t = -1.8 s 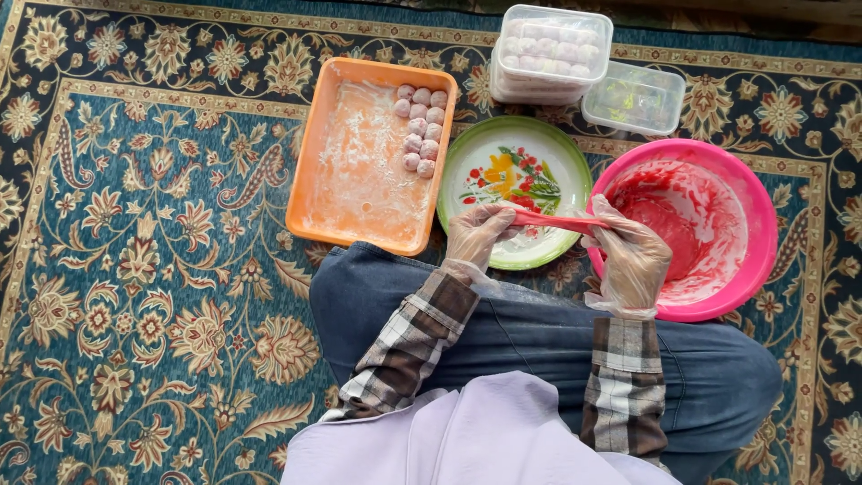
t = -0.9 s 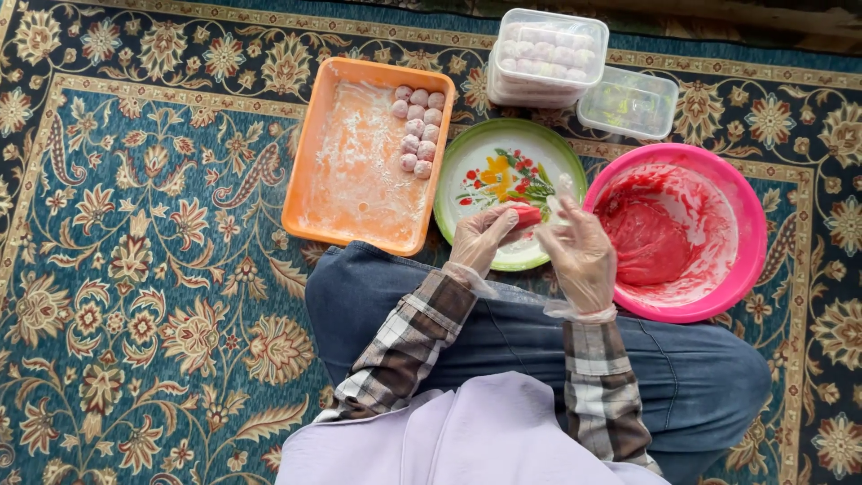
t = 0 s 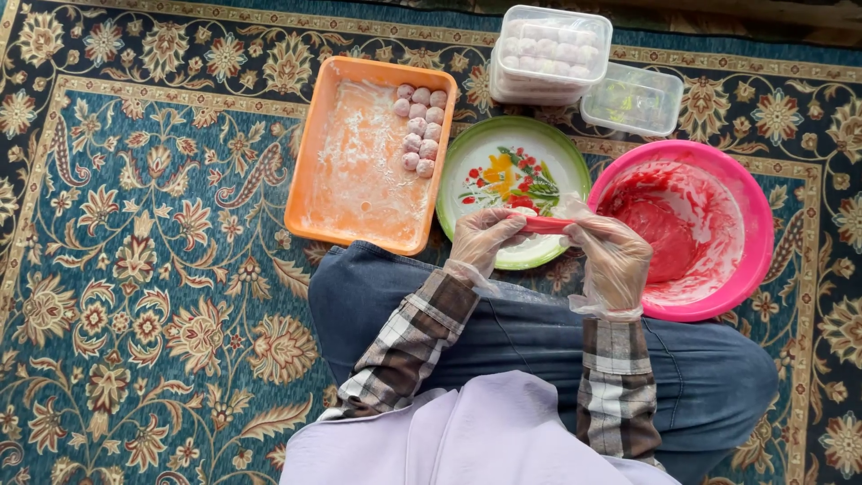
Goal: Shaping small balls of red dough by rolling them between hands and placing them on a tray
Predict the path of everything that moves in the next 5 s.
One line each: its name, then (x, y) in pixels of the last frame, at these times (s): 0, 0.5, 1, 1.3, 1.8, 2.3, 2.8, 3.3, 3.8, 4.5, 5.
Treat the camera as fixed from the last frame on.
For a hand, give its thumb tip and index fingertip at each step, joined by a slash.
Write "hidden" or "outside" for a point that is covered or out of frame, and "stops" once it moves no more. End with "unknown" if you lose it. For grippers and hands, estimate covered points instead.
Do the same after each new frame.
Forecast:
small piece of red dough: (544, 225) (552, 220) (536, 208) (517, 205) (524, 216) (533, 228) (549, 232) (553, 226) (517, 211) (529, 229) (535, 232)
left hand: (526, 217)/(522, 213) (513, 211)/(510, 208) (513, 204)/(521, 200) (526, 211)/(523, 197) (520, 211)/(525, 201) (540, 235)/(538, 221) (532, 227)/(528, 221) (524, 215)/(521, 210) (529, 214)/(526, 201) (545, 237)/(545, 216) (536, 232)/(533, 221)
right hand: (561, 228)/(572, 219) (585, 219)/(599, 210) (549, 218)/(554, 189) (516, 243)/(536, 196) (544, 231)/(568, 199) (534, 240)/(540, 219) (564, 238)/(576, 221) (581, 227)/(592, 209) (529, 250)/(526, 199) (525, 233)/(536, 216) (542, 226)/(554, 221)

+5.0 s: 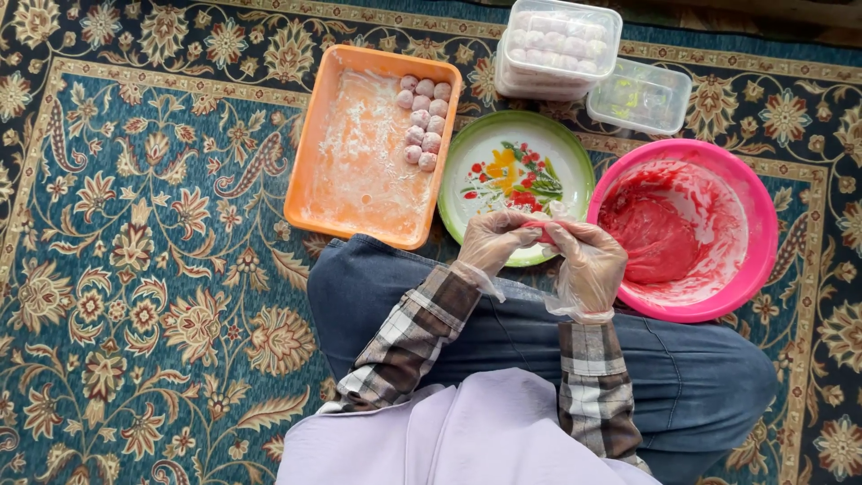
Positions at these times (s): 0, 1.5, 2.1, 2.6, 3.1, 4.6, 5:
small piece of red dough: (541, 230) (522, 207) (534, 217) (539, 227) (547, 225) (534, 218) (540, 233)
left hand: (542, 231)/(539, 219) (529, 213)/(526, 196) (535, 218)/(533, 199) (544, 226)/(540, 215) (530, 222)/(525, 212) (543, 225)/(539, 205) (542, 232)/(541, 219)
right hand: (549, 225)/(561, 220) (527, 241)/(538, 193) (519, 232)/(539, 198) (535, 226)/(547, 214) (565, 226)/(579, 217) (543, 225)/(565, 199) (545, 231)/(553, 223)

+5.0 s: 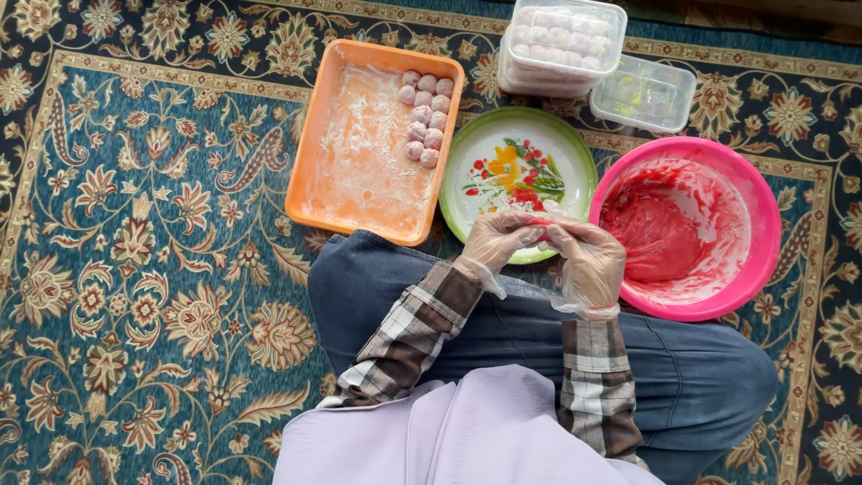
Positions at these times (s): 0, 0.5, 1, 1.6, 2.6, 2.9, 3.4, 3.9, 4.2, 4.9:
small piece of red dough: (541, 230) (553, 226) (562, 225) (520, 204) (556, 230) (561, 228) (558, 219) (535, 215) (540, 225) (552, 233)
left hand: (543, 229)/(543, 216) (535, 224)/(532, 211) (528, 219)/(525, 206) (531, 213)/(525, 195) (542, 224)/(539, 216) (535, 218)/(530, 211) (543, 220)/(540, 206) (538, 215)/(535, 195) (544, 223)/(545, 209) (537, 223)/(531, 217)
right hand: (547, 228)/(554, 221) (579, 224)/(592, 220) (600, 220)/(608, 220) (521, 239)/(536, 194) (568, 226)/(580, 217) (586, 226)/(600, 220) (566, 226)/(581, 211) (541, 232)/(570, 202) (525, 236)/(539, 210) (572, 235)/(584, 227)

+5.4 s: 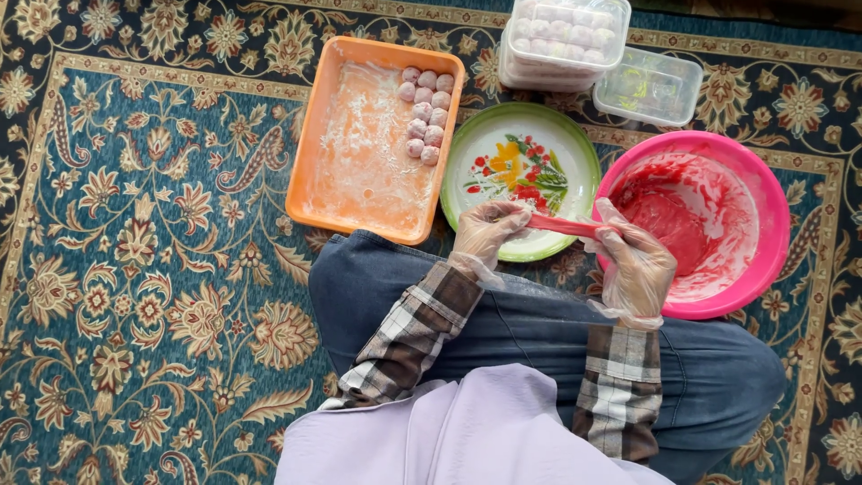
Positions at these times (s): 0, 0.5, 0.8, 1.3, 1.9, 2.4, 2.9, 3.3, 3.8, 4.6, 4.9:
small piece of red dough: (563, 226) (553, 203) (528, 203) (547, 232) (564, 227) (569, 224) (536, 207) (528, 204) (540, 225) (569, 218) (559, 207)
left hand: (529, 214)/(522, 206) (540, 211)/(541, 194) (534, 211)/(528, 192) (552, 233)/(552, 218) (537, 221)/(535, 211) (531, 215)/(529, 207) (534, 205)/(534, 196) (529, 208)/(528, 192) (542, 222)/(538, 209) (535, 213)/(528, 201) (543, 216)/(539, 199)
right hand: (593, 225)/(608, 220) (553, 220)/(569, 191) (532, 241)/(548, 191) (549, 228)/(559, 215) (596, 225)/(607, 220) (612, 225)/(620, 225) (543, 223)/(550, 189) (559, 222)/(573, 199) (544, 219)/(551, 207) (596, 210)/(605, 202) (576, 207)/(579, 197)

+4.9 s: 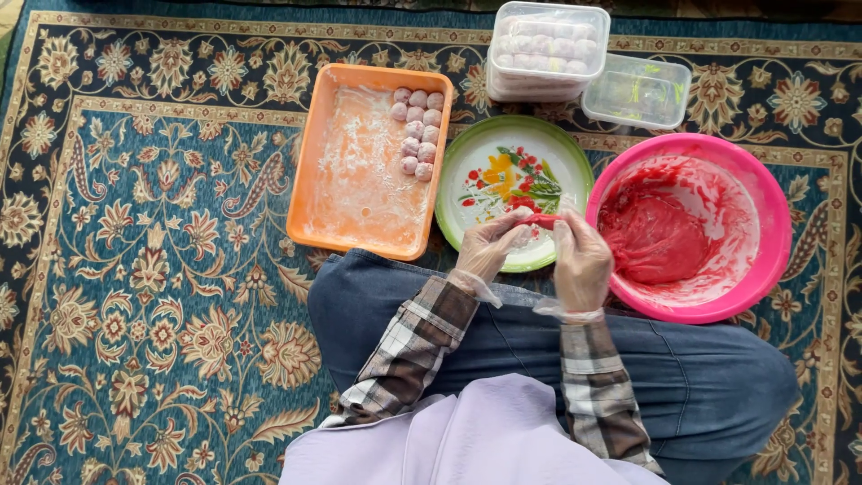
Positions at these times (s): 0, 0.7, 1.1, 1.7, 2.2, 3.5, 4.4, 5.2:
small piece of red dough: (543, 220) (525, 231) (529, 239) (542, 237) (546, 228) (529, 235) (551, 234) (509, 214)
left hand: (528, 228)/(524, 212) (529, 227)/(531, 214) (524, 231)/(523, 222) (517, 225)/(512, 218) (512, 221)/(507, 212) (526, 232)/(523, 221) (515, 229)/(511, 217) (519, 220)/(511, 200)
right hand: (557, 220)/(560, 209) (503, 244)/(518, 209) (528, 239)/(537, 228) (569, 237)/(578, 230) (568, 229)/(577, 219) (533, 232)/(539, 220) (584, 231)/(591, 222) (538, 238)/(519, 211)

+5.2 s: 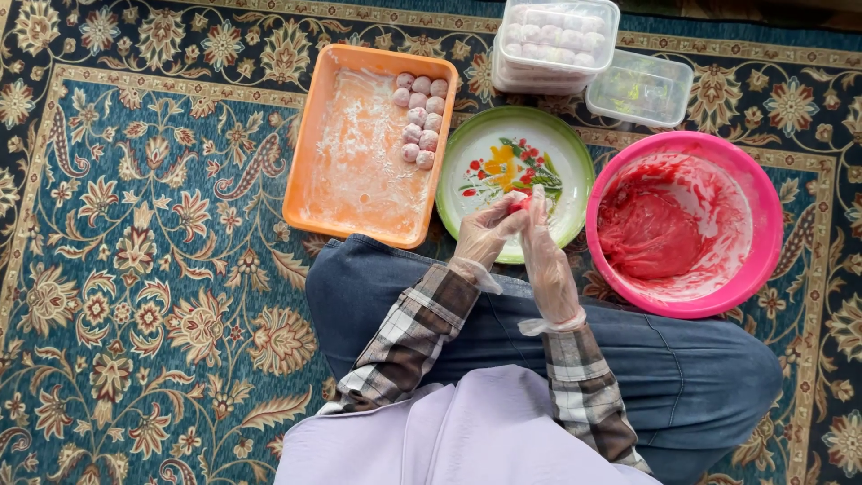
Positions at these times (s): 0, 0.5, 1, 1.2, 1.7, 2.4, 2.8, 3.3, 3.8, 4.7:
small piece of red dough: (520, 205) (532, 222) (545, 229) (550, 230) (559, 227) (518, 209) (533, 223) (549, 231) (560, 230) (518, 209)
left hand: (529, 211)/(520, 191) (536, 223)/(535, 204) (537, 227)/(532, 214) (533, 228)/(528, 214) (526, 221)/(519, 209) (525, 214)/(518, 194) (539, 228)/(536, 205) (536, 231)/(527, 214) (530, 226)/(520, 211) (528, 214)/(520, 192)
right hand: (551, 229)/(532, 201) (540, 216)/(546, 200) (560, 230)/(573, 221) (575, 230)/(588, 222) (599, 228)/(611, 223) (533, 245)/(545, 196) (540, 228)/(546, 206) (566, 229)/(575, 221) (596, 227)/(605, 220) (530, 248)/(547, 198)

